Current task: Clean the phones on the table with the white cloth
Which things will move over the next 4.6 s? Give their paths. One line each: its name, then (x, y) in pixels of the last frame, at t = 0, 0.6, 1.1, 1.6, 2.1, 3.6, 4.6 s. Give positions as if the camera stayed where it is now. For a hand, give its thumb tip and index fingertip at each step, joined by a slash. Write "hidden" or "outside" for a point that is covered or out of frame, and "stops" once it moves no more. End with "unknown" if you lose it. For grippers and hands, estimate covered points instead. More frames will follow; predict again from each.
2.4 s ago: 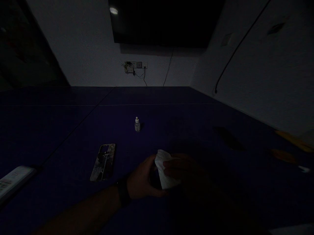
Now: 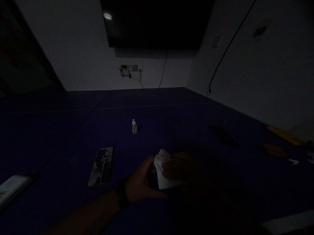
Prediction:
blue smartphone: (156, 178) (155, 176) (162, 176) (161, 179) (165, 191) (166, 165) (163, 165)
white cloth: (165, 170) (163, 174) (158, 155) (163, 197) (162, 177) (185, 157) (158, 160)
left hand: (168, 205)/(162, 159) (168, 201)/(163, 161) (169, 206)/(164, 159) (168, 199)/(168, 168) (162, 192)/(164, 166) (155, 176)/(162, 159) (154, 168)/(155, 171)
right hand: (179, 186)/(162, 172) (170, 190)/(160, 181) (169, 167)/(158, 155) (174, 222)/(162, 216) (170, 210)/(162, 180) (184, 156)/(177, 157) (165, 168)/(153, 161)

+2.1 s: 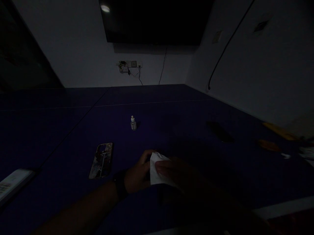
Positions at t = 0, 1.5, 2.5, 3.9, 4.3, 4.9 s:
blue smartphone: (162, 183) (163, 159) (161, 159) (162, 158) (164, 159) (168, 157)
white cloth: (159, 169) (182, 151) (156, 155) (168, 151) (170, 150) (157, 150)
left hand: (159, 184)/(162, 160) (153, 170)/(160, 154) (152, 161)/(153, 165) (152, 161)/(157, 154) (152, 161)/(156, 154) (152, 161)/(152, 165)
right hand: (166, 199)/(158, 171) (181, 151)/(175, 152) (163, 162)/(151, 156) (177, 162)/(164, 155) (180, 162)/(167, 154) (158, 168)/(147, 156)

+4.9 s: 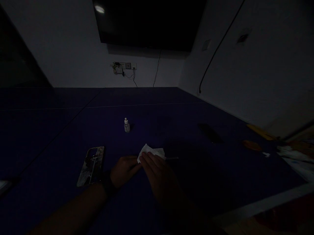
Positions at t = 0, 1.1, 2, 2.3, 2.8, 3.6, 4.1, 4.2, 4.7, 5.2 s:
blue smartphone: (161, 160) (161, 165) (146, 180) stops
white cloth: (151, 153) (181, 159) (149, 156) (150, 155) (148, 157) (150, 163) (151, 157) (151, 157) (151, 169) (151, 170)
left hand: (145, 164)/(145, 168) (146, 171)/(150, 164) (149, 224)/(143, 147) unknown
right hand: (151, 171)/(140, 159) (173, 169)/(167, 156) (149, 160)/(143, 160) (157, 165)/(148, 162) (154, 159)/(144, 156) (151, 169)/(143, 165) (153, 158)/(143, 151) (153, 159)/(144, 151) (150, 169)/(146, 168) (150, 171)/(143, 168)

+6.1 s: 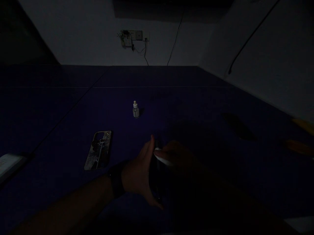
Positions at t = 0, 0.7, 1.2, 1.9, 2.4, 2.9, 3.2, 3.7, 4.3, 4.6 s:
white cloth: (162, 157) (160, 192) (160, 193) (163, 161) (164, 148) (163, 188) (165, 148) (163, 174) (164, 174) (163, 157)
right hand: (163, 163)/(153, 154) (164, 194)/(153, 196) (165, 199)/(153, 198) (162, 167)/(153, 160) (164, 148)/(153, 140) (165, 190)/(154, 185) (164, 148)/(153, 140) (167, 174)/(154, 167) (166, 176)/(155, 170) (165, 164)/(154, 154)

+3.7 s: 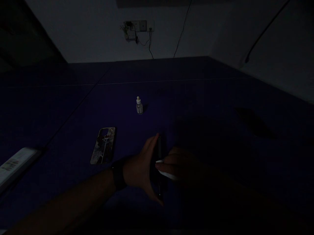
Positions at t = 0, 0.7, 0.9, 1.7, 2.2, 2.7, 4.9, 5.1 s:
blue smartphone: (158, 168) (159, 168) (158, 168) (160, 167) (164, 165) (162, 154) (167, 159) (167, 157)
white cloth: (165, 171) (166, 172) (166, 155) (175, 149) (175, 155) (176, 156) hidden (178, 175)
left hand: (158, 215)/(157, 135) (157, 216)/(158, 135) (159, 217)/(158, 135) (162, 211)/(154, 134) (165, 200)/(160, 139) (170, 174)/(162, 134) (174, 182)/(165, 135) (173, 182)/(164, 135)
right hand: (169, 172)/(156, 164) (168, 174)/(157, 167) (168, 162)/(157, 151) (175, 148)/(171, 140) (163, 167)/(164, 140) (162, 165)/(167, 139) unknown

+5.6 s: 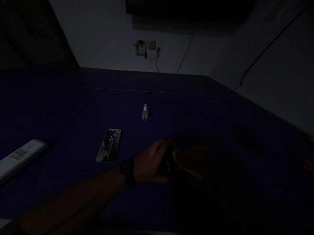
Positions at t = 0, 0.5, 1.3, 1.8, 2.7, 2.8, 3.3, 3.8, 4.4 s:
blue smartphone: (170, 161) (170, 162) (168, 163) (168, 161) (167, 161) (166, 161) (160, 157) (165, 159) (157, 165)
white cloth: (184, 166) (182, 155) (182, 159) (182, 167) (182, 172) (178, 168) (182, 149) (180, 151) (162, 144)
left hand: (173, 186)/(171, 139) (174, 186)/(172, 139) (173, 183)/(170, 140) (173, 185)/(171, 139) (172, 185)/(171, 139) (172, 186)/(168, 137) (173, 180)/(156, 143) (172, 181)/(162, 147) (151, 185)/(151, 155)
right hand: (186, 168)/(177, 158) (187, 160)/(176, 149) (184, 162)/(174, 150) (185, 167)/(174, 158) (184, 171)/(172, 163) (183, 170)/(171, 159) (176, 154)/(173, 140) (174, 165)/(164, 144) (166, 153)/(151, 150)

